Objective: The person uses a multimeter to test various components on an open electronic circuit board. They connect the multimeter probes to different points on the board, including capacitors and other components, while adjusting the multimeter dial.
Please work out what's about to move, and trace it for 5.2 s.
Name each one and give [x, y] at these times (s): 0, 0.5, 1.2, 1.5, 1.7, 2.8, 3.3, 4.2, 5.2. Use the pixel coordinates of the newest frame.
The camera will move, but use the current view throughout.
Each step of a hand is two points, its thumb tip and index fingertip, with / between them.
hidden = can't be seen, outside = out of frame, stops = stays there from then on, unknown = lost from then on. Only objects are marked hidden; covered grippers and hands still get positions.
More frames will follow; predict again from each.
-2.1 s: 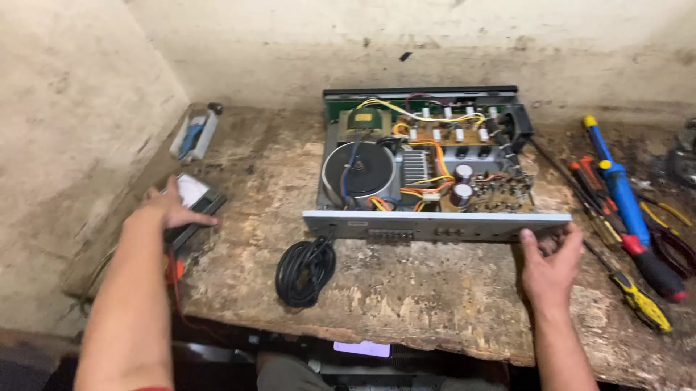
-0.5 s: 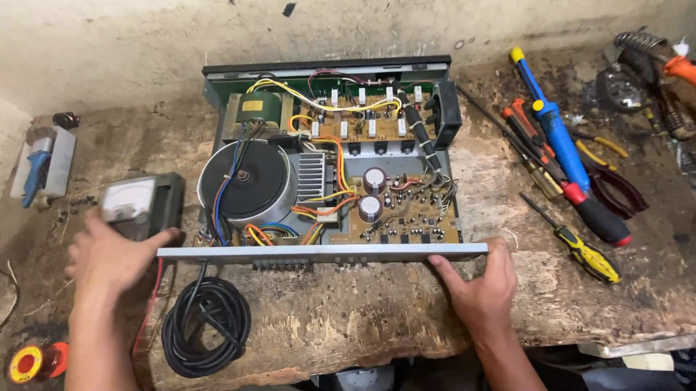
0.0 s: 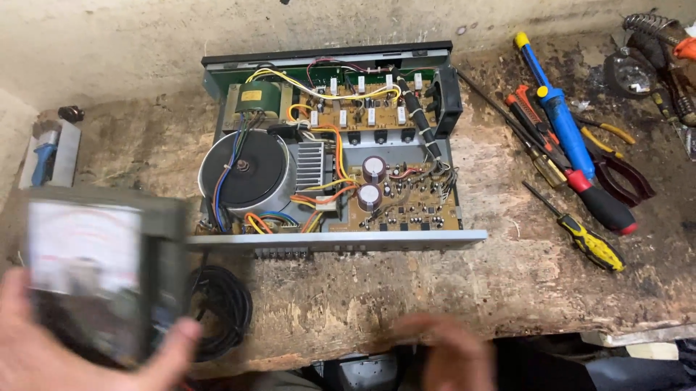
analog multimeter: [282, 248] [501, 319] [519, 156] [518, 149] [516, 147] [495, 168] stops
open amplifier chassis with circuit boards: [332, 154] [332, 154] [326, 156] [323, 155] [324, 151] [277, 205] [264, 195] [261, 203] [261, 203]

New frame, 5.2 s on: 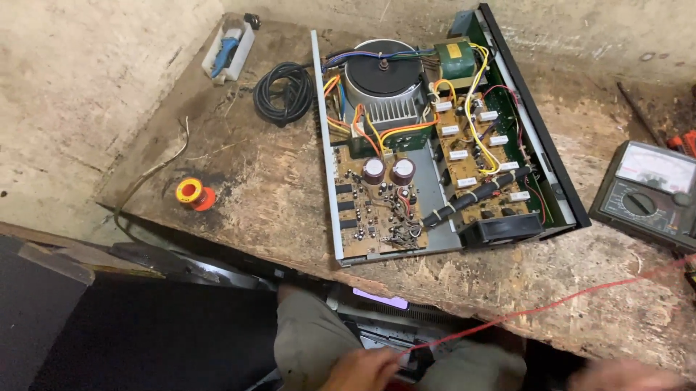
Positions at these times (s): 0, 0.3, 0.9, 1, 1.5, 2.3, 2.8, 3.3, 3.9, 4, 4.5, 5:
analog multimeter: [650, 192] [650, 192] [650, 192] [650, 192] [650, 192] [650, 192] [650, 192] [650, 192] [650, 192] [650, 192] [633, 187] [617, 184]
red multimeter probe: [394, 354] [346, 387] [367, 166] [374, 175] [390, 190] [394, 193] [393, 194] stops
black multimeter probe: hidden [680, 278] [453, 170] [451, 177] [444, 182] [447, 183] [447, 183] [442, 187] outside outside [642, 212] [642, 197]
left hand: [396, 366]/[395, 364] [360, 377]/[331, 382] [390, 167]/[393, 157] [396, 176]/[399, 168] [405, 191]/[406, 188] [406, 195]/[407, 191] [406, 197]/[408, 193] [407, 203]/[409, 194] stops
right hand: [621, 351]/[604, 337] [677, 283]/[662, 268] [453, 171]/[443, 164] [455, 177]/[446, 172] [442, 183]/[435, 185] [442, 185]/[435, 185] [441, 184]/[434, 185] [438, 190]/[433, 184] outside [667, 176]/[665, 173] [642, 216]/[619, 198] [647, 196]/[630, 185]

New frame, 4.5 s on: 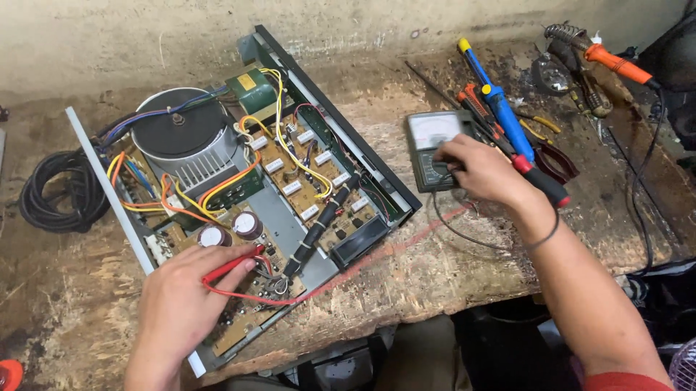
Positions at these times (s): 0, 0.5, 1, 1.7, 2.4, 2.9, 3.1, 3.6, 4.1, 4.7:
analog multimeter: [440, 149] [429, 151] [424, 151] [421, 159] stops
black multimeter probe: [455, 166] [449, 155] [449, 157] [469, 129] [281, 222] [275, 230] [276, 232] stops
left hand: [252, 265]/[253, 249] [251, 265]/[254, 250] [252, 265]/[252, 251] [245, 265]/[249, 250] [232, 263]/[236, 253] [237, 263]/[238, 253] [241, 264]/[243, 254] [243, 263]/[247, 254] [246, 261]/[249, 251] [238, 261]/[242, 253]
right hand: [456, 170]/[436, 161] [451, 153]/[438, 148] [444, 167]/[443, 163] [488, 100]/[463, 101] [276, 230]/[268, 226] [271, 231]/[267, 233] [270, 233]/[267, 237] [271, 236]/[268, 238] [270, 234]/[271, 234] [273, 235]/[274, 239]

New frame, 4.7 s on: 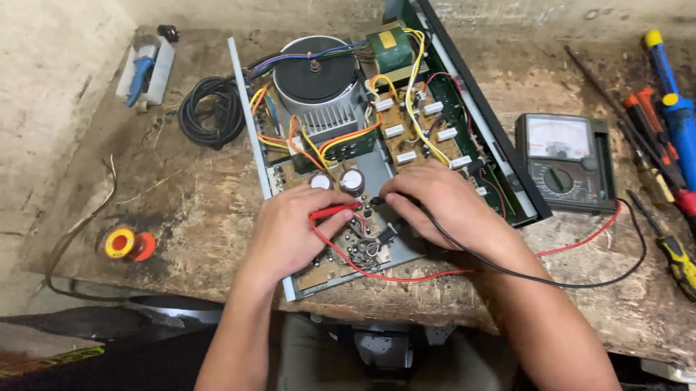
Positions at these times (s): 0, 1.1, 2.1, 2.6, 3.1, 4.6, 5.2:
red multimeter probe: [334, 211] [337, 212] [336, 212] [361, 240] [638, 72] [532, 76] [532, 77]
black multimeter probe: [391, 200] [393, 200] [388, 194] [376, 190] [592, 113] [518, 92] [518, 92]
left hand: [348, 212]/[351, 206] [350, 214]/[352, 207] [350, 216]/[355, 209] [383, 233]/[390, 217] [284, 251]/[252, 203] [273, 253]/[262, 212] [282, 263]/[285, 255]
right hand: [386, 198]/[384, 202] [386, 197]/[382, 202] [383, 196]/[377, 195] [389, 220]/[369, 205] [607, 94]/[613, 83] [532, 105]/[526, 106] [535, 105]/[526, 103]

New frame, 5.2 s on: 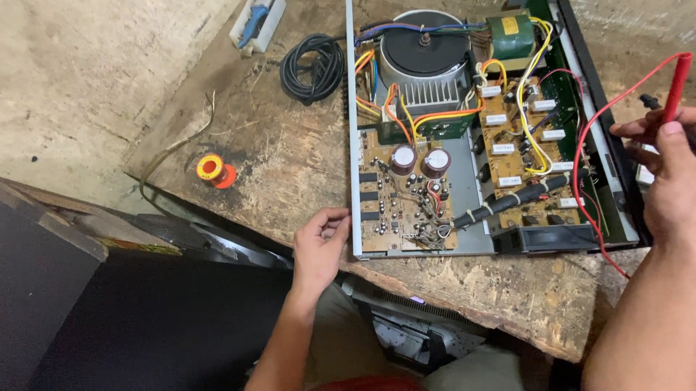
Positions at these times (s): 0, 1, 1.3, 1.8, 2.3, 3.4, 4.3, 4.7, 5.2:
red multimeter probe: [675, 89] [671, 91] [670, 91] [666, 91] [663, 95] [694, 84] [682, 84] [695, 81] outside
black multimeter probe: [651, 104] [651, 104] [653, 102] [652, 100] [651, 103] [669, 102] [659, 103] [671, 100] outside
left hand: [347, 221]/[351, 215] [344, 225]/[349, 220] [344, 223]/[347, 214] [346, 170]/[348, 154] [346, 165]/[348, 155] [343, 166]/[339, 150] [430, 282]/[418, 244] [457, 289]/[455, 271] [488, 233]/[476, 214]
right hand: [669, 121]/[655, 119] [666, 123]/[662, 118] [666, 123]/[657, 119] [665, 122]/[655, 117] [661, 128]/[662, 119] [679, 120]/[671, 118] [673, 119]/[664, 114] [682, 117]/[679, 116] outside

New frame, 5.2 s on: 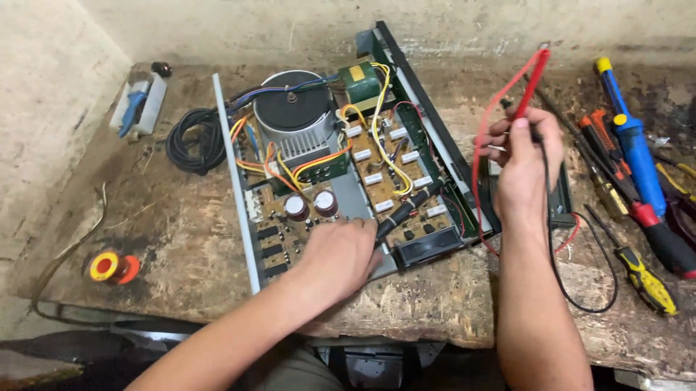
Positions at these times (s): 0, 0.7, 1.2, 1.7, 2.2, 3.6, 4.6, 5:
red multimeter probe: [531, 85] [517, 95] [546, 108] [525, 106] [516, 102] [408, 168] [351, 192] [349, 190]
black multimeter probe: [511, 109] [507, 120] [518, 120] [504, 117] [500, 118] [444, 136] [439, 190] [441, 188]
left hand: [377, 259]/[364, 245] [426, 128]/[428, 106] [397, 124]/[400, 107] [416, 158]/[414, 141] [405, 211]/[424, 217] [428, 174]/[437, 116] [372, 189]/[377, 184] [370, 185]/[375, 182]
right hand: [526, 120]/[513, 111] [493, 127]/[501, 116] [516, 122]/[520, 116] [492, 120]/[501, 119] [485, 121]/[491, 121] [425, 169]/[422, 160] [424, 188]/[426, 196] [428, 191]/[427, 203]

